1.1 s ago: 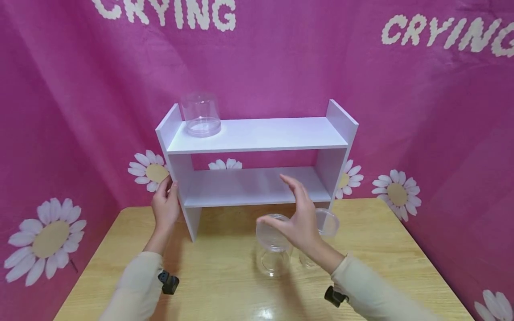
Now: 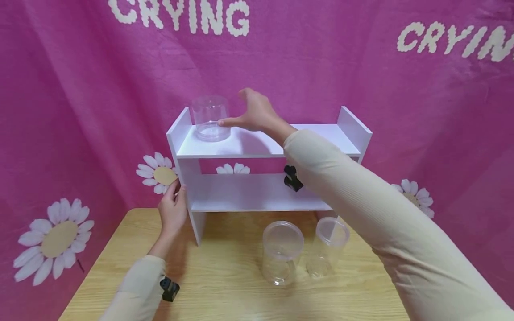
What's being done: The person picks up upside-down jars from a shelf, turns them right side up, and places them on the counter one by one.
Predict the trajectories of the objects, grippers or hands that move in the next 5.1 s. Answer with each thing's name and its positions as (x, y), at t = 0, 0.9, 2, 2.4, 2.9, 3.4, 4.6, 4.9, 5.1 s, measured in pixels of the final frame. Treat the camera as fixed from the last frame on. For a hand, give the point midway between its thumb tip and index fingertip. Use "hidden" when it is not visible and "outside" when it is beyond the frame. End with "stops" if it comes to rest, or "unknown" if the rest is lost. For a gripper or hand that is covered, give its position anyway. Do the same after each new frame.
short clear plastic jar with lid: (211, 119) (210, 119) (228, 126) (244, 140) (261, 174) (265, 206) (249, 224) (255, 230) (255, 233)
left hand: (189, 180) (189, 180) (188, 180) (189, 183) (209, 187) (244, 204) (255, 224) (257, 229) (259, 232)
right hand: (233, 110) (218, 110) (239, 116) (257, 133) (278, 168) (284, 197) (268, 215) (264, 227) (265, 232)

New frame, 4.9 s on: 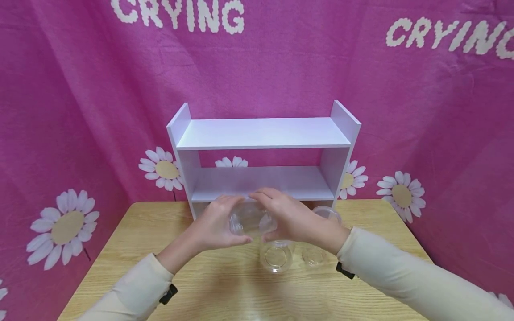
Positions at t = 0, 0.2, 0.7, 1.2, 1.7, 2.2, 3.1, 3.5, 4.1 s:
short clear plastic jar with lid: (251, 218) (251, 220) (253, 209) (249, 203) (242, 209) (235, 217) (226, 237) (230, 242) hidden
left hand: (252, 217) (254, 219) (247, 205) (238, 198) (242, 202) (234, 209) (230, 230) (233, 235) unknown
right hand: (259, 215) (260, 220) (261, 208) (261, 205) (257, 214) (285, 203) (348, 172) (343, 164) unknown

